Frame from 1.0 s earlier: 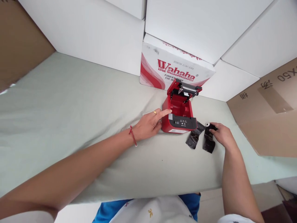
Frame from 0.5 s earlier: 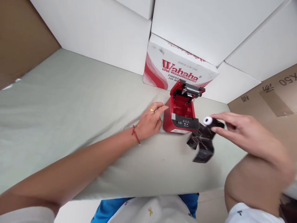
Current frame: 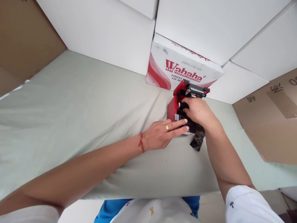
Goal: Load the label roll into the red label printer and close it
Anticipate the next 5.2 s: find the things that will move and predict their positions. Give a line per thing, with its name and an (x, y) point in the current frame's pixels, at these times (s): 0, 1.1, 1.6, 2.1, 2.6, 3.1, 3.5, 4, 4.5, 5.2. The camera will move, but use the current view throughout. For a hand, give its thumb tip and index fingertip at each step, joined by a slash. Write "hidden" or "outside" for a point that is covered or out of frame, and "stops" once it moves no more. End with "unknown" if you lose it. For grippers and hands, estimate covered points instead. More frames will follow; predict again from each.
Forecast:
left hand: (170, 132)/(187, 128) (169, 132)/(188, 128) (170, 131)/(186, 129) (165, 121)/(181, 118) (163, 123)/(179, 118) (165, 119)/(179, 117) (164, 121)/(178, 117) stops
right hand: (186, 109)/(181, 104) (205, 103)/(197, 96) (203, 114)/(192, 118) unknown

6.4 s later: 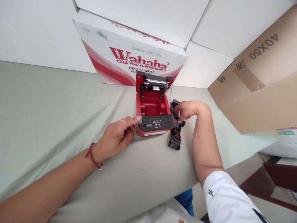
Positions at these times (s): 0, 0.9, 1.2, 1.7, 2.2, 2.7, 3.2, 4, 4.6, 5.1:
black label roll: (178, 116) (194, 97) (186, 110) (154, 104) (151, 108) (147, 108) stops
left hand: (130, 129)/(142, 119) (130, 129)/(141, 121) (130, 130)/(142, 120) (130, 130)/(142, 120) (131, 130)/(142, 121) (135, 135)/(149, 124) (144, 139)/(158, 130) (143, 140)/(158, 132) (124, 126)/(143, 117) (129, 128)/(143, 120)
right hand: (180, 122)/(176, 116) (198, 105)/(189, 99) (186, 105)/(178, 108) (158, 105)/(152, 100) (156, 102)/(151, 100) (169, 131)/(164, 134) (169, 90)/(159, 78) (170, 112)/(165, 121) (173, 123)/(162, 129) (168, 132)/(156, 140)

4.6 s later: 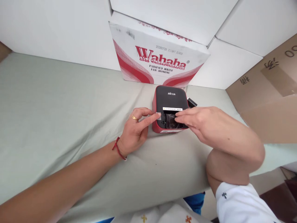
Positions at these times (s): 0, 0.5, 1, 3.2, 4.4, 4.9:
black label roll: (192, 103) (192, 103) (192, 103) (210, 110) (168, 102) (168, 105)
left hand: (143, 121)/(162, 114) (146, 123)/(161, 117) (146, 123)/(160, 117) (157, 98)/(158, 98) (161, 131)/(177, 127) (164, 132)/(178, 127)
right hand: (191, 122)/(179, 128) (186, 131)/(172, 137) (198, 92)/(193, 92) (207, 114)/(203, 112) (172, 102)/(164, 98) (176, 91)/(170, 93)

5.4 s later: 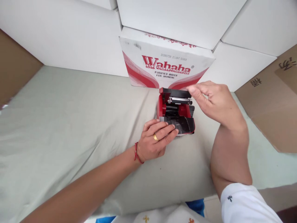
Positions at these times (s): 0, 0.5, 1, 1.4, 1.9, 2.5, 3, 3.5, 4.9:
black label roll: (172, 111) (172, 111) (172, 111) (172, 111) (172, 111) (172, 111) (172, 111) (173, 110) (200, 118)
left hand: (166, 136)/(182, 133) (157, 128)/(172, 119) (147, 121)/(165, 108) (150, 120)/(164, 119) (149, 124)/(167, 119) (156, 119)/(152, 104) (162, 120)/(157, 99) (161, 120)/(157, 102) (160, 120)/(158, 104)

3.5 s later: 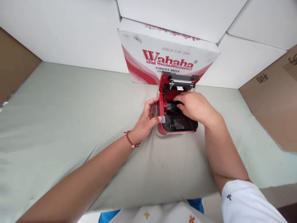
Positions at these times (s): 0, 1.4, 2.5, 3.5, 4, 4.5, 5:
black label roll: (174, 108) (203, 116) (207, 110) stops
black label roll: (195, 106) (195, 106) (173, 98) (174, 100) (174, 100) (173, 104) (174, 107)
left hand: (163, 117)/(159, 99) (162, 117)/(159, 101) (163, 117)/(160, 101) (162, 117)/(160, 103) (162, 117)/(160, 103) (162, 117)/(161, 103) (169, 135)/(178, 125)
right hand: (179, 104)/(173, 103) (194, 112)/(188, 110) (178, 101)/(174, 96) (177, 105)/(176, 103) (179, 104)/(176, 99) (179, 103)/(174, 102) (193, 124)/(182, 126)

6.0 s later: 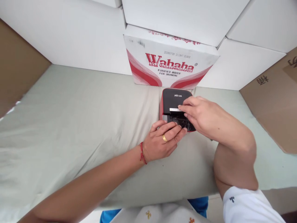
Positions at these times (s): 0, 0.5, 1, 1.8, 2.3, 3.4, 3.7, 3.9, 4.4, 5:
black label roll: (206, 110) (206, 110) (206, 110) (206, 110) (206, 110) (206, 110) (206, 111) (207, 112) (215, 113) (200, 108)
black label roll: (175, 108) (175, 108) (175, 108) (175, 108) (175, 108) (196, 116) (196, 116) (196, 116) (196, 116) hidden
left hand: (175, 136)/(186, 131) (173, 137)/(184, 131) (161, 120)/(157, 100) (166, 118)/(162, 100) stops
right hand: (187, 110)/(180, 112) (186, 112)/(181, 118) (190, 135)/(181, 141) (182, 124)/(183, 131) (179, 108)/(175, 105) (203, 108)/(198, 105) (207, 114)/(200, 110) (206, 114)/(201, 111) (208, 113)/(202, 111) (191, 108)/(181, 106)

